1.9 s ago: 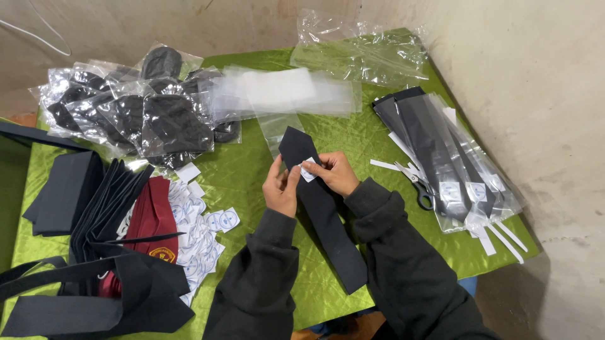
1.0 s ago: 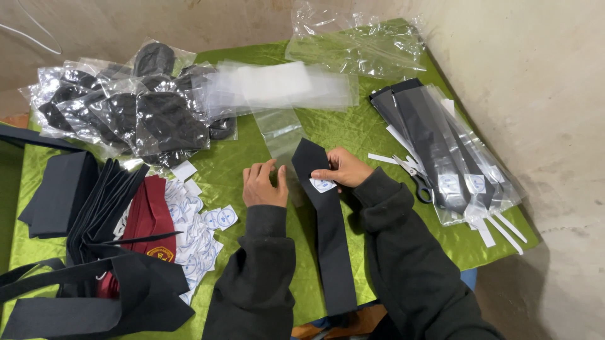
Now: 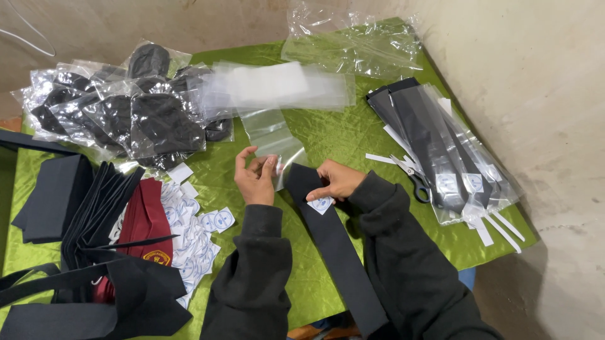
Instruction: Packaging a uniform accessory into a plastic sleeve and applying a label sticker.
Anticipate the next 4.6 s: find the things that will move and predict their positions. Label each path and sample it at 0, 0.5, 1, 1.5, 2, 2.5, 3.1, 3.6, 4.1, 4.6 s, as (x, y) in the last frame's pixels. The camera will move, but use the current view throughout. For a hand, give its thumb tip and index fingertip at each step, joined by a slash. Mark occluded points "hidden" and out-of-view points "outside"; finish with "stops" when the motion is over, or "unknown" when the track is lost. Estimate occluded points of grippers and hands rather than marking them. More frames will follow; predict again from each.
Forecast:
black necktie: (337, 247) (338, 258) (338, 260) (339, 257) (338, 251) (329, 237) (326, 225) (329, 223) (329, 223) (331, 229)
white square label with blue logo: (320, 203) (316, 215) (317, 218) (319, 215) (319, 208) (313, 195) (310, 181) (312, 178) (311, 179) (313, 184)
left hand: (271, 158)/(256, 148) (264, 156)/(240, 145) (263, 154)/(246, 152) (264, 153)/(249, 152) (266, 154)/(251, 152) (285, 161)/(264, 142) (297, 171)/(276, 142) (282, 167)/(284, 153) (283, 171)/(282, 145) (284, 178)/(270, 138)
right hand: (308, 198)/(324, 197) (304, 208)/(320, 211) (302, 212)/(319, 215) (303, 211)/(320, 215) (304, 203)/(319, 208) (299, 186)/(304, 188) (303, 167)/(299, 161) (304, 164)/(307, 166) (304, 162)/(307, 165) (300, 166)/(299, 160)

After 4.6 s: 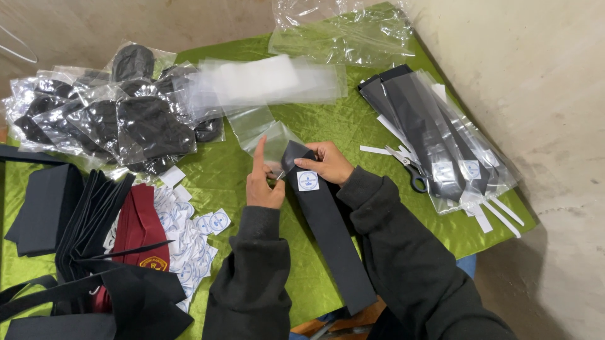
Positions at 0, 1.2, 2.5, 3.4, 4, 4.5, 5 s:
black necktie: (327, 225) (326, 226) (323, 213) (322, 221) (322, 220) (319, 210) (312, 213)
white square label with blue logo: (307, 180) (305, 186) (305, 183) (304, 191) (301, 192) (298, 184) (295, 188)
left hand: (277, 176)/(260, 136) (283, 167)/(255, 137) (291, 173)/(249, 144) (276, 170)/(253, 140) (277, 175)/(261, 136) (277, 178)/(249, 134) (284, 165)/(256, 148)
right hand: (292, 162)/(291, 157) (295, 171)/(297, 167) (300, 149)/(301, 146) (295, 157)/(294, 151) (299, 170)/(295, 132) (302, 166)/(301, 133) (298, 171)/(296, 134)

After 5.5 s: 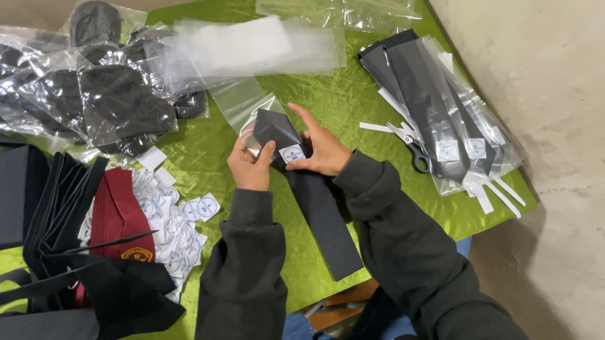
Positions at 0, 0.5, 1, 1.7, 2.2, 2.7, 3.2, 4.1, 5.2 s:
black necktie: (309, 194) (306, 193) (306, 193) (309, 192) (304, 185) (304, 180) (299, 176) (300, 180) (312, 194)
clear plastic sleeve: (248, 108) (245, 104) (244, 104) (249, 104) (253, 104) (254, 102) (256, 118) (264, 131) (293, 156)
white square label with blue logo: (292, 155) (284, 162) (285, 156) (283, 143) (280, 137) (276, 129) (271, 127) (272, 132) (288, 146)
left hand: (271, 140)/(253, 125) (257, 132)/(250, 120) (254, 132)/(249, 119) (274, 139)/(250, 120) (275, 142)/(250, 119) (278, 148)/(250, 121) (276, 143)/(253, 124) (289, 146)/(270, 125) (291, 151)/(287, 144)
right hand: (283, 171)/(283, 103) (278, 166)/(281, 104) (286, 146)/(287, 113) (290, 141)/(287, 111) (298, 163)/(290, 112) (301, 170)/(290, 115) (295, 164)/(285, 114) (318, 199)/(304, 140) (336, 217)/(338, 166)

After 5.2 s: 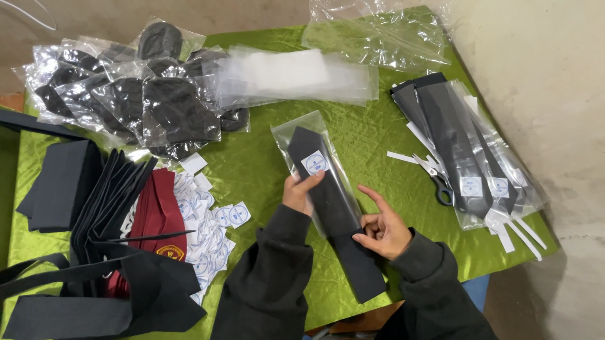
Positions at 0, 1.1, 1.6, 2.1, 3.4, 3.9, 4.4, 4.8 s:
black necktie: (334, 212) (335, 210) (329, 208) (324, 199) (325, 191) (331, 191) (332, 196) (333, 191)
clear plastic sleeve: (319, 174) (320, 173) (313, 173) (305, 166) (311, 166) (321, 171) (320, 172) (324, 176)
white square label with blue logo: (315, 163) (315, 162) (307, 160) (301, 152) (302, 144) (314, 144) (313, 148) (313, 143)
left hand: (318, 169)/(314, 162) (324, 166)/(316, 162) (320, 166)/(308, 157) (322, 168)/(307, 157) (321, 171)/(307, 149) (334, 186)/(327, 168) (329, 178)/(320, 179) (336, 189)/(325, 167)
right hand: (354, 236)/(361, 188) (353, 236)/(358, 188) (352, 245)/(358, 191) (351, 246)/(356, 191) (355, 281)/(358, 217) (363, 287)/(362, 218) stops

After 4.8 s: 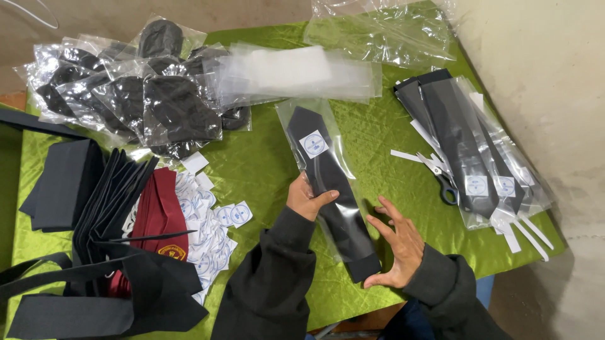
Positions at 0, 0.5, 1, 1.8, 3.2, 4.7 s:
black necktie: (334, 193) (339, 196) (334, 192) (342, 181) (378, 164) (320, 160)
clear plastic sleeve: (325, 178) (334, 185) (328, 181) (338, 171) (365, 164) (322, 175)
white square label with blue logo: (314, 144) (320, 143) (314, 145) (327, 131) (319, 177) (339, 222)
left hand: (337, 191)/(326, 168) (332, 181)/(315, 198) (337, 194)/(335, 177) (347, 203)/(335, 162) (310, 183)/(308, 155) (328, 184)/(309, 144)
right hand: (363, 289)/(367, 217) (363, 287)/(368, 216) (362, 286)/(367, 216) (356, 271)/(368, 214) (446, 133)/(451, 118) (347, 151)/(336, 133)

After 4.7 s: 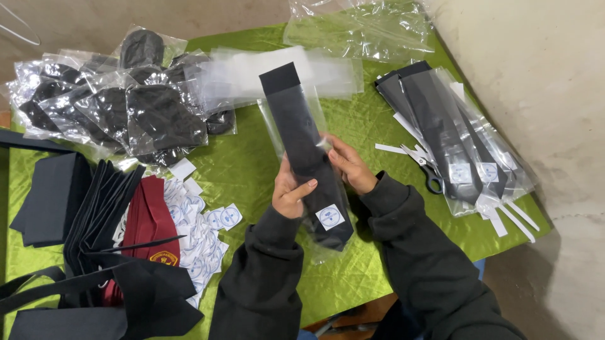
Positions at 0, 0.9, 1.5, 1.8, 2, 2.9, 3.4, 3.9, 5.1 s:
black necktie: (307, 158) (333, 184) (327, 182) (320, 176) (298, 159) (327, 209) (325, 217) (321, 158) (406, 107)
clear plastic sleeve: (310, 172) (331, 195) (327, 194) (320, 188) (302, 176) (326, 225) (326, 232) (323, 171) (408, 118)
white square label with blue logo: (330, 217) (325, 243) (324, 242) (322, 237) (327, 218) (341, 268) (331, 281) (341, 218) (422, 173)
left hand: (317, 180)/(296, 142) (330, 186)/(320, 151) (324, 186)/(313, 150) (314, 181)/(298, 147) (300, 169)/(271, 139) (305, 164)/(309, 170) (308, 157)/(320, 158) (321, 171)/(311, 153) (299, 156)/(287, 141)
right hand: (333, 147)/(321, 130) (355, 116)/(343, 127) (342, 136)/(334, 132) (367, 119)/(336, 124) (321, 173)/(311, 149) (336, 134)/(326, 134) (329, 143)/(321, 146) (324, 144)/(326, 147) (411, 100)/(411, 97)

